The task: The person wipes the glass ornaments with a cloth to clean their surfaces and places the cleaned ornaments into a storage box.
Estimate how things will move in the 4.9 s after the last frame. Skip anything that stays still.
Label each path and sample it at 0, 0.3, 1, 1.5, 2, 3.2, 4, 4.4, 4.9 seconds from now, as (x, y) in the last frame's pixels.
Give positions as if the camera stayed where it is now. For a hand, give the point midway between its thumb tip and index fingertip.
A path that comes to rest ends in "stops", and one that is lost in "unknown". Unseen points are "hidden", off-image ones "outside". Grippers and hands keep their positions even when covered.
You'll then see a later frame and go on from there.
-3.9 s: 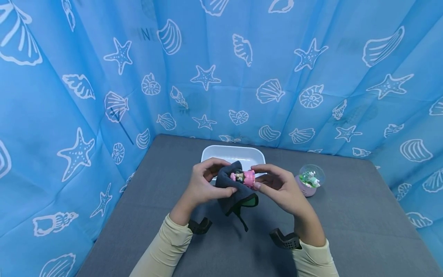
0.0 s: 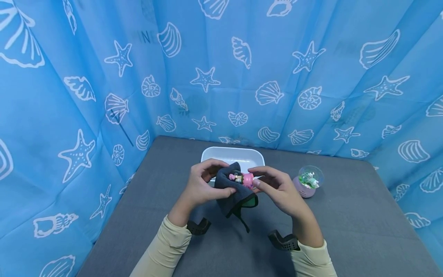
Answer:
small snow globe with bright pink base: (242, 179) (242, 180) (242, 179) (243, 179) (245, 179) (247, 178) (261, 167) (274, 161) (275, 162)
right hand: (257, 177) (258, 178) (257, 181) (257, 179) (259, 176) (261, 180) (276, 172) (280, 167) (278, 162)

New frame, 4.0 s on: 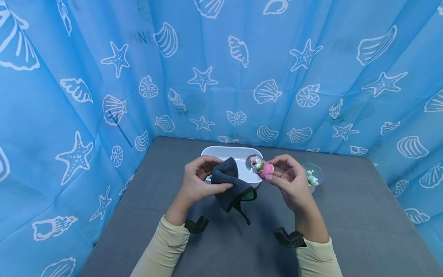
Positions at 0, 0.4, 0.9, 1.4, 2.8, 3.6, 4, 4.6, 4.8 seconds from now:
dark gray and green cloth: (231, 185) (231, 186) (232, 187) (234, 188) (234, 189) (235, 192) (235, 193) stops
small snow globe with bright pink base: (260, 166) (272, 161) (273, 161) (269, 167) (254, 179) (248, 179) (246, 180) stops
left hand: (230, 175) (230, 175) (231, 175) (232, 176) (234, 178) (237, 181) stops
right hand: (274, 171) (278, 166) (276, 162) (271, 168) (261, 176) (258, 177) stops

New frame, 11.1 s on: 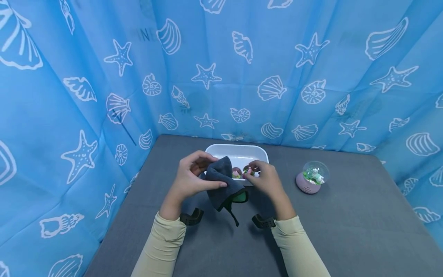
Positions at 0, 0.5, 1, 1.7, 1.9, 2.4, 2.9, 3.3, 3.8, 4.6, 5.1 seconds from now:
right hand: (251, 171) (253, 171) (251, 170) (252, 172) (255, 171) (279, 167) (302, 166) (311, 167) (315, 167) (319, 167) (321, 174)

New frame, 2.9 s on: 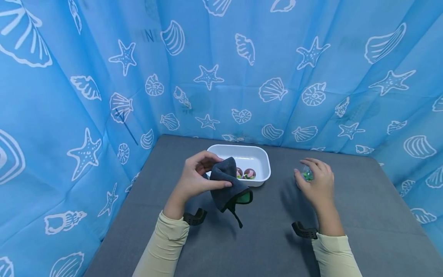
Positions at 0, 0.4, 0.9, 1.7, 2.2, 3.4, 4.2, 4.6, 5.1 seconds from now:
large snow globe with pale pink base: (309, 176) (310, 177) (310, 178) (313, 178) (312, 177) (312, 178) (312, 177) (309, 167) (283, 172)
right hand: (303, 166) (311, 167) (315, 168) (319, 168) (321, 174) (315, 183) (314, 183) (312, 175) (290, 178)

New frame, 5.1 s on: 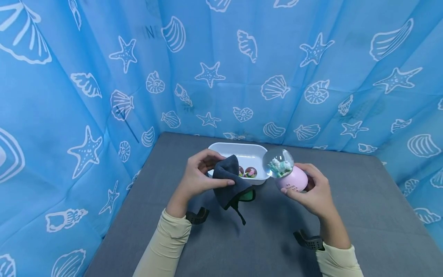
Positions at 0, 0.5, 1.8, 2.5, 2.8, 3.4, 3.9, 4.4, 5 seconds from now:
large snow globe with pale pink base: (285, 171) (264, 179) (259, 170) (256, 170) (254, 169) (252, 172) (253, 169) (251, 170) (249, 167)
left hand: (231, 171) (231, 169) (239, 160) (241, 164) (240, 165) (241, 168) (241, 165) stops
right hand: (292, 177) (273, 187) (268, 175) (268, 174) (267, 173) (270, 172) (269, 171) (271, 177) (271, 176)

